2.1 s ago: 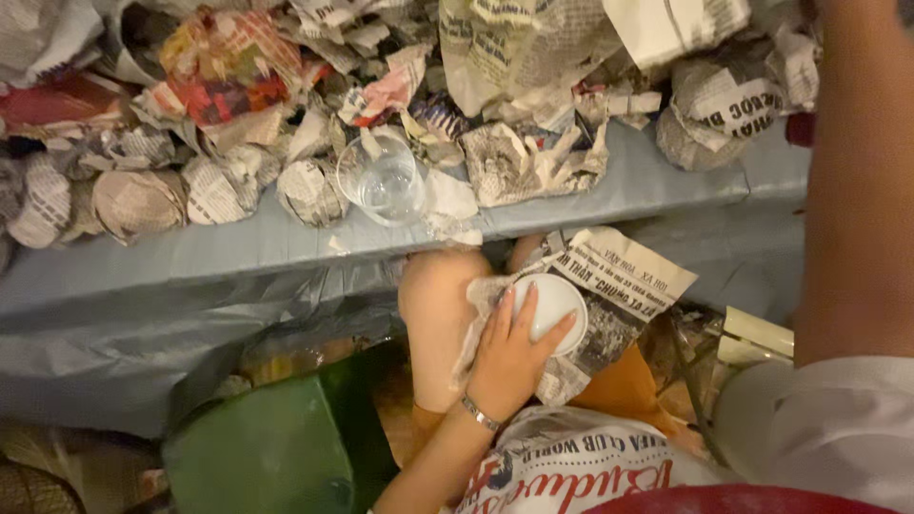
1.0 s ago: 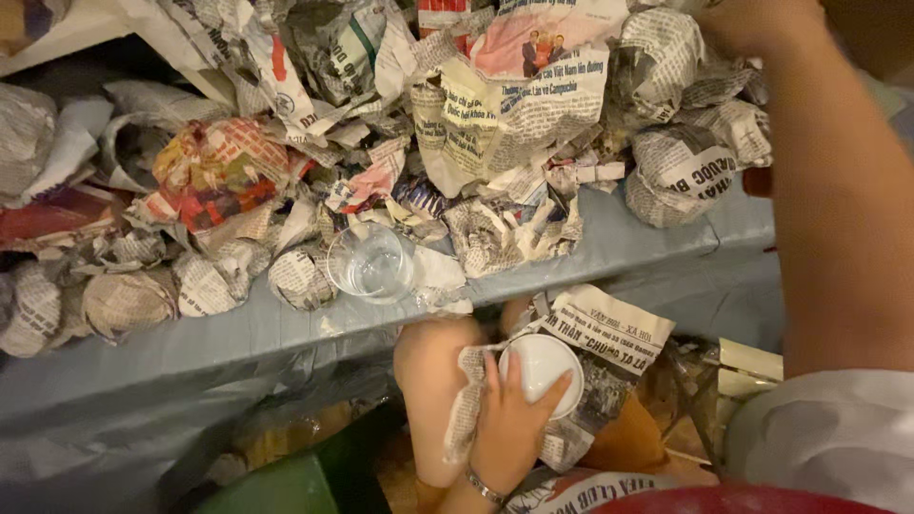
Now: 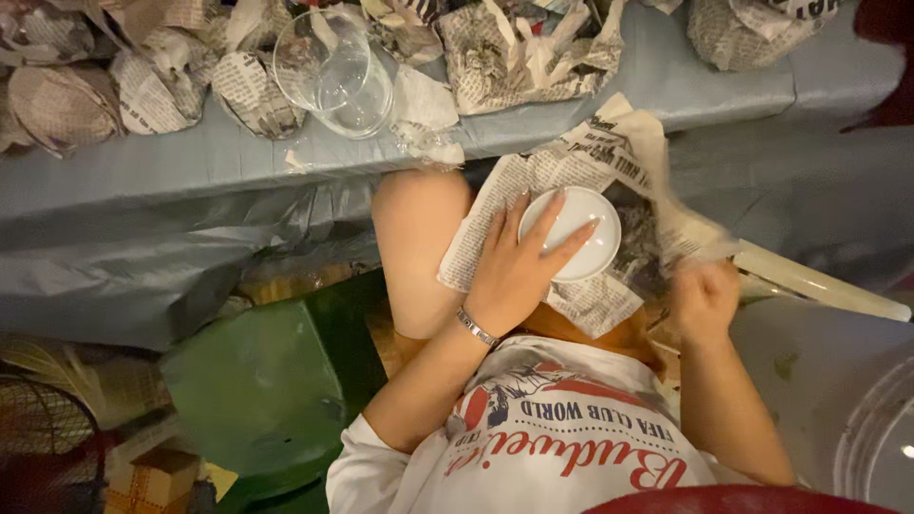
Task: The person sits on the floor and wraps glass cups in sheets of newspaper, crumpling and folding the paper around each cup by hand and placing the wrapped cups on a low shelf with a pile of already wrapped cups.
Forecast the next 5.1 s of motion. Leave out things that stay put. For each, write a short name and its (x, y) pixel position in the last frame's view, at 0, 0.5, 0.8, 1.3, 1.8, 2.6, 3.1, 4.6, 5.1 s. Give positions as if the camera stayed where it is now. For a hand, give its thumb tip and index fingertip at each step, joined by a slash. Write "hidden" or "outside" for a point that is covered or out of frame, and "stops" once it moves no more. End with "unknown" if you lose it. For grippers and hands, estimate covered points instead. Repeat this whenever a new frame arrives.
small white bowl: (571, 233) (555, 255) (552, 249) hidden hidden hidden hidden hidden hidden
newspaper sheet with bold black headline: (607, 178) (552, 215) (556, 227) (544, 205) (546, 198) (552, 195) (567, 195) (554, 245) (546, 231)
left hand: (542, 256)/(588, 226) (558, 320)/(554, 241) (550, 313)/(555, 234) (544, 339)/(546, 259) (546, 311)/(548, 242) (537, 304)/(549, 284) (548, 277)/(560, 252) (508, 240)/(518, 247) (491, 220)/(510, 195)
right hand: (674, 258)/(675, 257) (575, 298)/(566, 255) (653, 250)/(637, 234) (576, 258)/(591, 242) (556, 302)/(568, 253) (569, 258)/(578, 256) (628, 195)/(634, 158) (590, 274)/(614, 219) (607, 240)/(584, 209)

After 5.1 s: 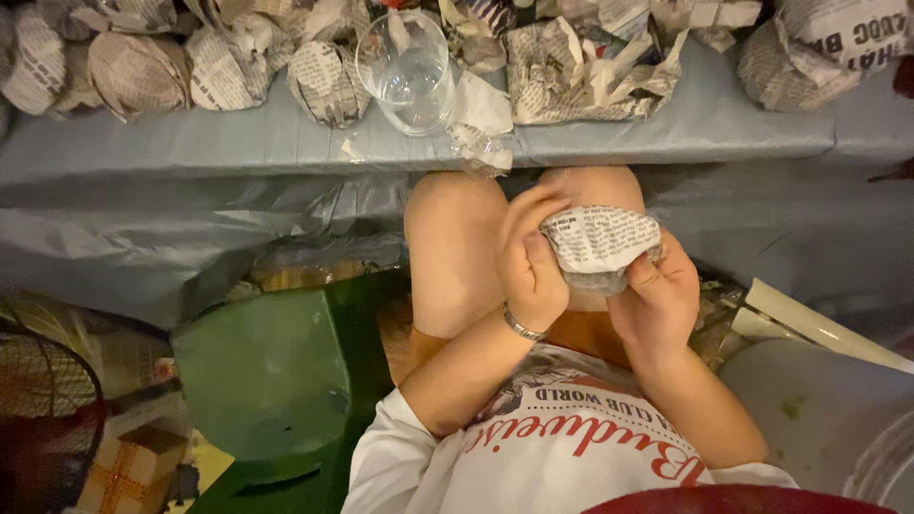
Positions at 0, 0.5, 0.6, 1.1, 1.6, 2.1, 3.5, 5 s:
newspaper sheet with bold black headline: (601, 244) (626, 231) (647, 220) outside outside outside hidden hidden
left hand: (540, 230)/(559, 209) (593, 244)/(605, 206) (606, 226)/(622, 183) (605, 161)/(632, 122) (583, 166)/(610, 146) (586, 148)/(627, 113) (315, 37)/(361, 15) (334, 40)/(361, 27)
right hand: (648, 261)/(626, 230) (656, 222)/(643, 194) (681, 219)/(664, 196) outside outside (803, 1)/outside unknown

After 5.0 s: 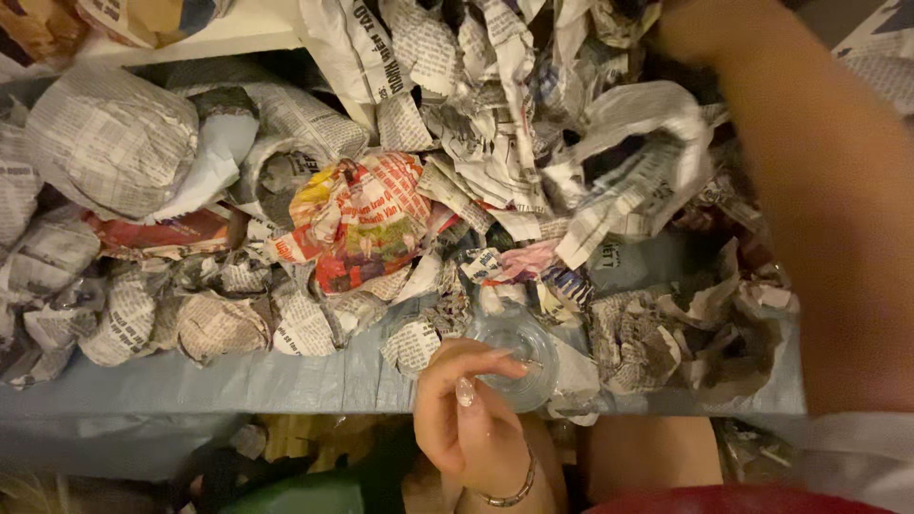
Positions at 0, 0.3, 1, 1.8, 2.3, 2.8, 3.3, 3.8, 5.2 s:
torn newspaper piece with colored strip: hidden hidden hidden hidden hidden (584, 75) (558, 74) (550, 47) (613, 87)
left hand: (469, 388)/(484, 355) (478, 388)/(496, 356) (486, 372)/(502, 348) (486, 370)/(505, 347) (469, 360)/(491, 343) (475, 353)/(496, 334) (543, 344)/(543, 307) (598, 203)/(588, 156) (580, 195)/(527, 171)
right hand: (627, 54)/(630, 21) (682, 72)/(693, 23) (683, 45)/(671, 21) (458, 106)/(442, 71) (499, 72)/(509, 51) outside outside (612, 46)/(595, 4) (590, 114)/(603, 69)

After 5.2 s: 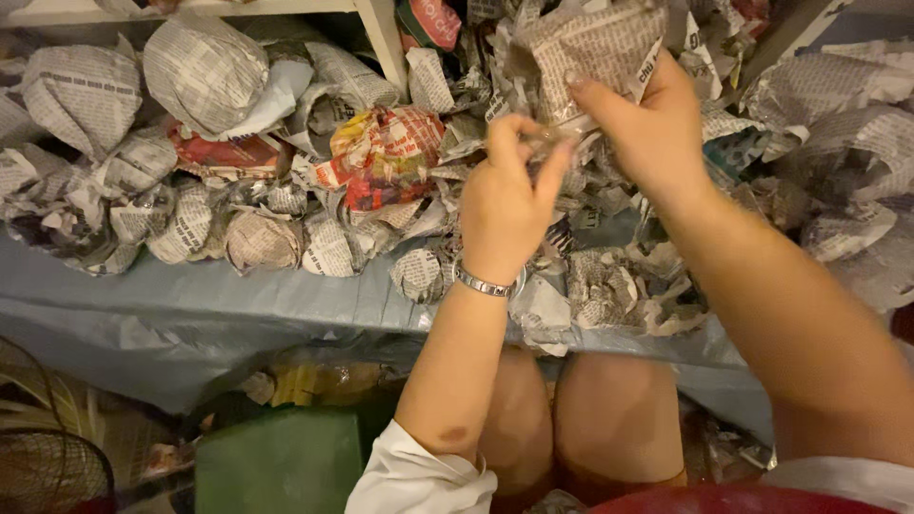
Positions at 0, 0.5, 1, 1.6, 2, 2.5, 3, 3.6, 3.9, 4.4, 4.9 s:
torn newspaper piece with colored strip: (597, 60) (614, 68) (608, 72) (587, 62) (655, 46) (825, 85) outside (729, 408) (671, 425) (653, 442) (661, 426)
left hand: (564, 146)/(523, 123) (566, 155)/(548, 165) (578, 166)/(560, 173) (573, 171)/(553, 181) (562, 160)/(551, 153) (573, 166)/(561, 151) (548, 160)/(541, 101) (692, 481)/(685, 402) (621, 438)/(617, 409) (584, 416)/(587, 400) (640, 478)/(626, 420)
right hand: (581, 83)/(594, 47) (595, 92)/(605, 69) (618, 81)/(627, 63) (601, 68)/(625, 39) (737, 14)/outside outside outside (757, 417)/(761, 404) (695, 429)/(691, 393) (730, 448)/(734, 427) (683, 442)/(677, 441)

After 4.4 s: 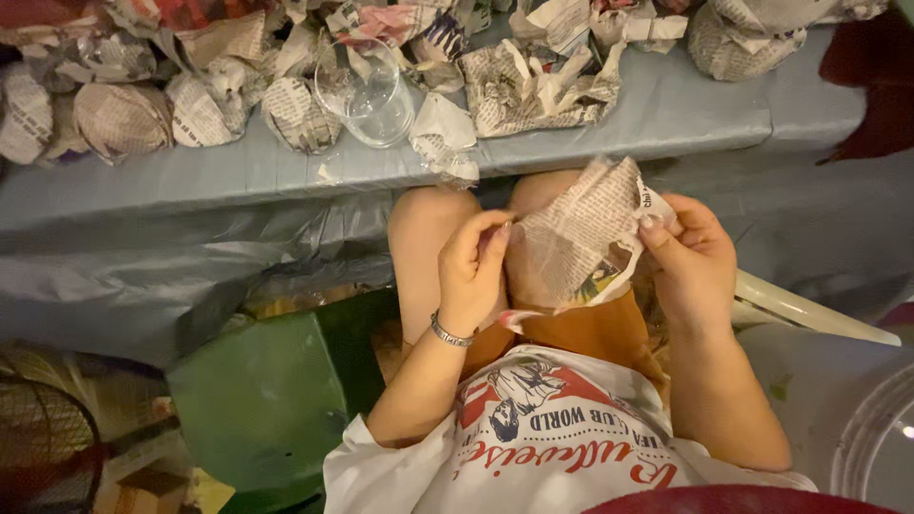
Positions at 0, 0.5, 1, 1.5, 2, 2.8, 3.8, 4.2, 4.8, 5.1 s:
torn newspaper piece with colored strip: (578, 240) (586, 224) (575, 229) (575, 236) (584, 270) (529, 214) (626, 193) (641, 218) (537, 185) (557, 123)
left hand: (505, 229)/(507, 214) (568, 275)/(549, 225) (545, 253)/(538, 250) (530, 248)/(527, 250) (543, 268)/(529, 269) (477, 240)/(478, 217) (535, 219)/(548, 221) (591, 308)/(588, 253) (471, 176)/(479, 159) (466, 139)/(508, 105)
right hand: (653, 227)/(657, 208) (610, 237)/(606, 240) (571, 279)/(566, 251) (590, 263)/(580, 237) (626, 239)/(625, 224) (601, 278)/(618, 219) (615, 189)/(656, 155) (663, 165)/(699, 140) (615, 123)/(626, 98) (613, 177)/(633, 162)

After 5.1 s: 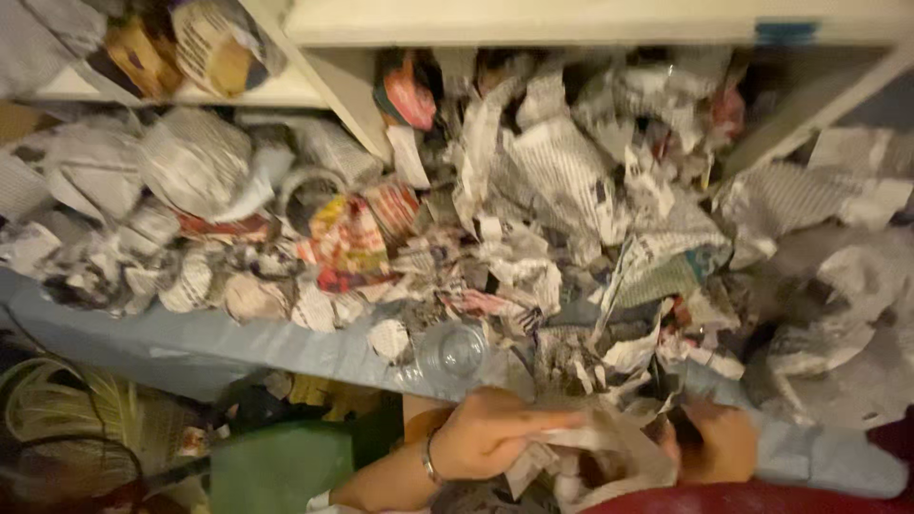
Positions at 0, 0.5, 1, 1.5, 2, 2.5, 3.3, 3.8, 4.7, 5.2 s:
torn newspaper piece with colored strip: (607, 450) (507, 248) (485, 247) (667, 254) (664, 256) (646, 250) (678, 304) stops
crumpled green and pink newspaper: (407, 97) (407, 97) (407, 97) (407, 97) hidden hidden (456, 252) (527, 303) (587, 328) (530, 319)
left hand: (524, 429)/(567, 415) (489, 308)/(497, 261) (449, 252)/(453, 216) (482, 211)/(461, 137) (498, 172)/(473, 145) (478, 146)/(472, 137) (411, 295)/(402, 204) (425, 238)/(476, 189) (525, 341)/(534, 274) (450, 248)/(484, 239)
right hand: (655, 424)/(676, 416) (665, 418)/(682, 400) (516, 285)/(510, 232) (610, 286)/(614, 237) (611, 288)/(614, 232) (611, 289)/(640, 246) (493, 293)/(503, 247) (584, 362)/(578, 308) (627, 393)/(637, 332) (627, 381)/(667, 300)

